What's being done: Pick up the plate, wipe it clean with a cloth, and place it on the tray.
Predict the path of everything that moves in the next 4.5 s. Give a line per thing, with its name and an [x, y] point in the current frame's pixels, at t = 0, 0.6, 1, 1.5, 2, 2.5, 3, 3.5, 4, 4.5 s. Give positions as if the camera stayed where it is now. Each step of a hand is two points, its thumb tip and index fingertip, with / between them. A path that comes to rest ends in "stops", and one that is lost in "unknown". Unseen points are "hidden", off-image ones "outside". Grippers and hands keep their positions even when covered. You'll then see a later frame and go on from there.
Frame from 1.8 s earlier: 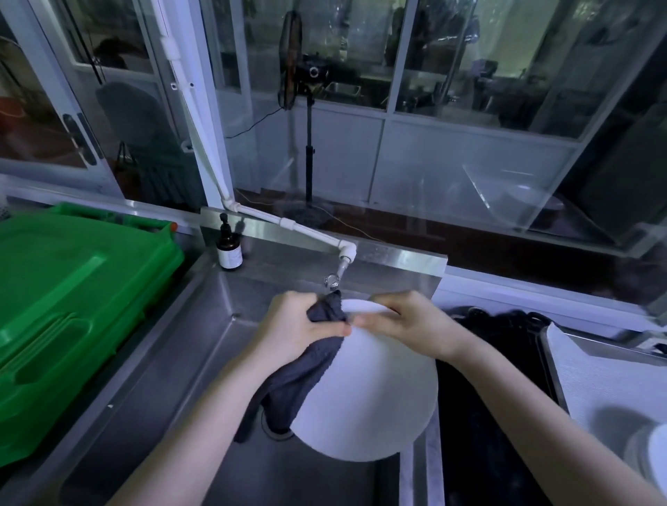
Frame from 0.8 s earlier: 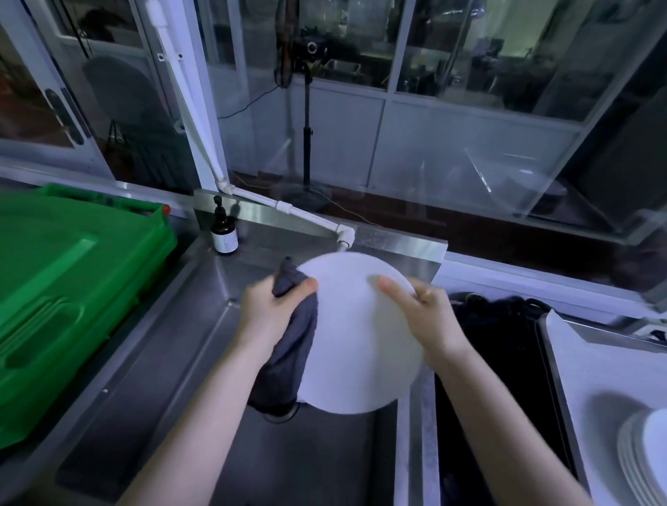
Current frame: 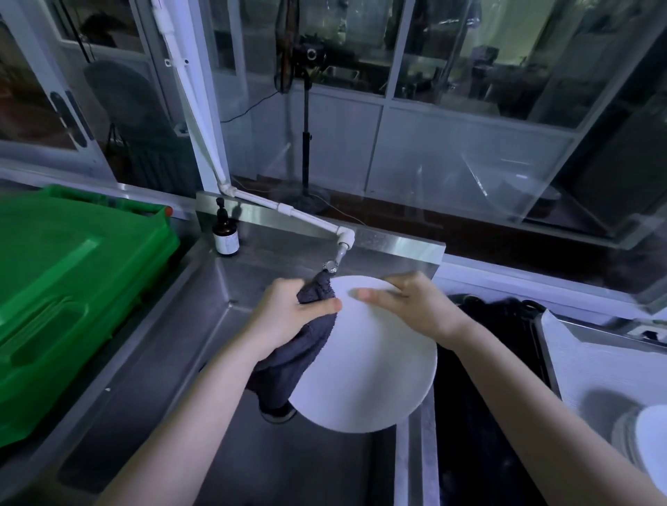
white round plate: [361, 355] [343, 338] [341, 314] [355, 349] [327, 304] [332, 296] [348, 315] [357, 302] [372, 286] [387, 264]
dark gray and yellow cloth: [294, 349] [289, 359] [289, 353] [288, 356] [312, 375] [279, 346] [297, 288] [320, 275] [302, 302] [326, 343]
left hand: [340, 303]/[320, 308] [304, 295]/[295, 310] [294, 286]/[292, 303] [328, 302]/[310, 310] [277, 295]/[279, 313] [279, 270]/[277, 289] [335, 284]/[336, 253] [360, 288]/[359, 242] [317, 294]/[312, 251] [345, 319]/[336, 274]
right hand: [352, 294]/[374, 307] [369, 287]/[379, 308] [383, 276]/[375, 296] [357, 289]/[362, 302] [370, 295]/[366, 291] [351, 339]/[319, 326] [352, 317]/[343, 313] [370, 297]/[357, 291] [415, 280]/[394, 267] [428, 256]/[407, 246]

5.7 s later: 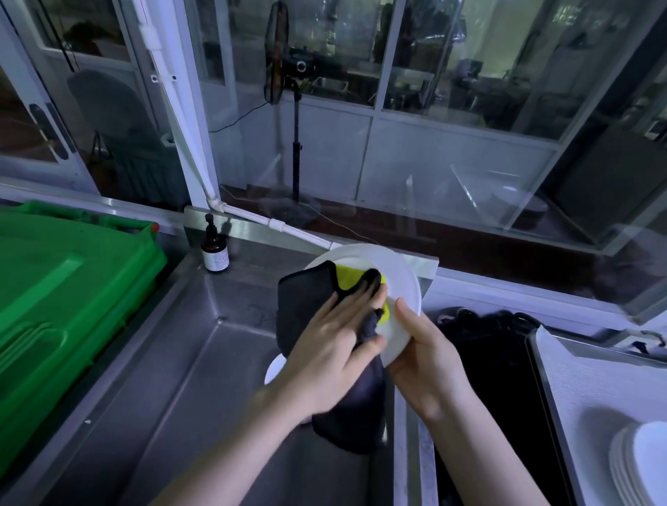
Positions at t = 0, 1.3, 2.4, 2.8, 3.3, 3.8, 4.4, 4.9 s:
white round plate: [377, 297] [362, 292] [387, 326] [396, 342] [515, 392] outside outside outside
dark gray and yellow cloth: [333, 344] [318, 337] [301, 361] [320, 393] [417, 434] outside outside outside
left hand: [384, 332]/[385, 281] [365, 350]/[358, 292] [328, 285]/[322, 301] [350, 300]/[343, 307] [442, 354]/[435, 355] [655, 463]/[634, 454] [663, 473]/[664, 469] [658, 466]/[646, 434]
right hand: [397, 304]/[372, 296] [403, 290]/[377, 284] [403, 342]/[396, 347] [403, 393]/[379, 349] [606, 430]/[604, 408] outside outside outside

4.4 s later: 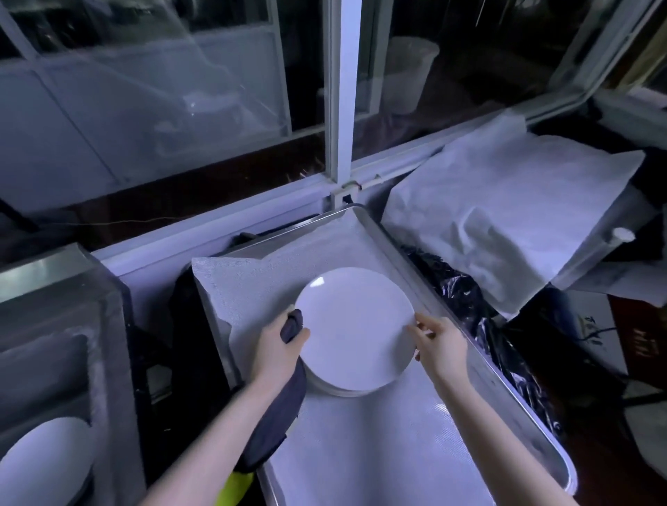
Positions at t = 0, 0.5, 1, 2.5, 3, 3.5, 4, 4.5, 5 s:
white round plate: [45, 465] [45, 465] [45, 465] [45, 465] [45, 465] [36, 474] outside outside outside
dark gray and yellow cloth: [271, 412] [269, 415] [236, 443] outside outside outside outside outside outside
left hand: [303, 334]/[300, 332] [300, 330]/[294, 305] [260, 357]/[256, 335] outside outside outside outside outside outside
right hand: [413, 331]/[415, 341] [402, 330]/[398, 323] [372, 340]/[377, 316] outside [65, 459]/[91, 434] [68, 460]/[63, 453] [20, 480]/[7, 471] outside outside

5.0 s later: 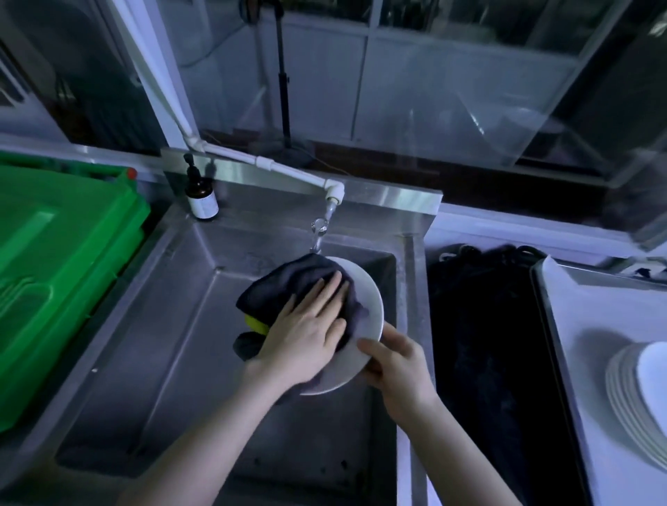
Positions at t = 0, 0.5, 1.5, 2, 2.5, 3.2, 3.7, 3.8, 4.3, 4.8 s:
white round plate: [326, 326] [356, 300] [388, 272] [372, 305] [366, 354] [361, 330] [377, 315] [387, 321] [385, 339] [357, 281]
dark gray and yellow cloth: [297, 308] [329, 298] [325, 328] [309, 340] [316, 336] [284, 348] [311, 324] [311, 331] [329, 338] [329, 351]
left hand: [338, 319]/[343, 285] [373, 327]/[391, 284] [359, 305]/[364, 261] [368, 251]/[365, 203] [384, 300]/[374, 271] [319, 273]/[318, 264] [330, 263]/[323, 266] [346, 265]/[340, 262] [365, 279]/[357, 264] [291, 260]/[291, 263]
right hand: [357, 345]/[348, 324] [395, 332]/[385, 310] [429, 303]/[422, 275] [424, 322]/[412, 295] [409, 312]/[396, 313] [411, 293]/[390, 281] [402, 261]/[402, 261] [395, 252]/[413, 272] [385, 270]/[413, 288] [410, 256]/[411, 268]

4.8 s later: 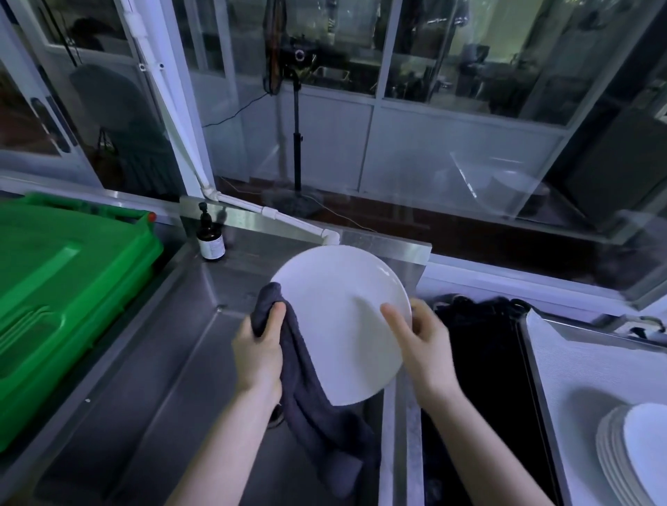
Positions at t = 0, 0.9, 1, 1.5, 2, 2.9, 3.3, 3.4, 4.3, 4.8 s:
white round plate: [339, 324] [362, 369] [355, 333] [360, 355] [342, 322] [346, 342] [350, 341] [344, 325] [343, 357] [355, 393]
dark gray and yellow cloth: [307, 391] [295, 384] [290, 371] [287, 356] [315, 398] [288, 378] [280, 373] [304, 388] [306, 415] [276, 388]
left hand: [279, 302]/[279, 305] [331, 313]/[330, 302] [303, 295]/[300, 296] [329, 301]/[321, 294] [280, 294]/[279, 296] [296, 295]/[291, 300] [299, 295]/[300, 293] [281, 301]/[280, 305] [282, 326]/[280, 329] [328, 328]/[316, 334]
right hand: [384, 304]/[385, 315] [362, 301]/[394, 324] [393, 278]/[400, 312] [366, 291]/[380, 310] [393, 296]/[381, 319] [366, 297]/[371, 286] [382, 288]/[383, 310] [389, 299]/[382, 315] [387, 328]/[383, 351] [346, 326]/[357, 327]

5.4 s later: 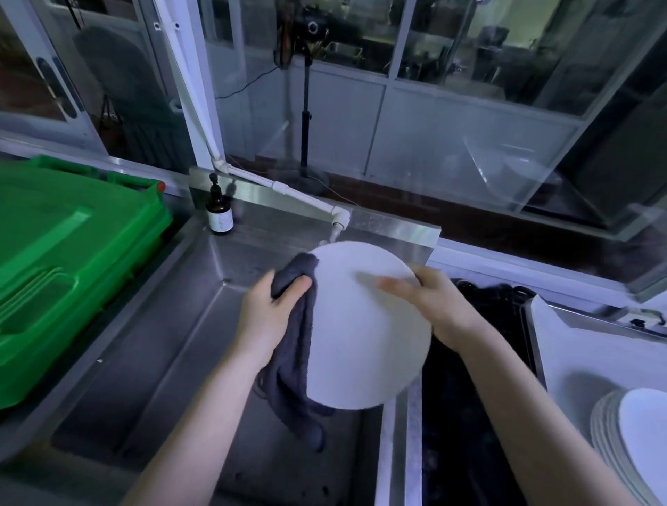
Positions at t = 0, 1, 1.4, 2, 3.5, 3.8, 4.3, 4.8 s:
white round plate: [355, 324] [339, 280] [335, 303] [351, 308] [370, 278] [372, 277] [388, 323] [383, 258]
dark gray and yellow cloth: [293, 353] [288, 324] [313, 350] [318, 317] [327, 327] [333, 295] [341, 317] [340, 288]
left hand: [305, 275]/[300, 283] [272, 255]/[272, 264] [279, 253]/[294, 261] [346, 272]/[354, 237] [349, 271]/[352, 237] [356, 279]/[369, 241] [386, 262]/[404, 233] [374, 295]/[386, 251]
right hand: [374, 278]/[373, 279] [358, 338]/[330, 317] [340, 326]/[335, 322] [370, 298]/[356, 289] [396, 276]/[379, 264] [398, 279]/[381, 267] [382, 303]/[368, 296] [408, 275]/[389, 265]

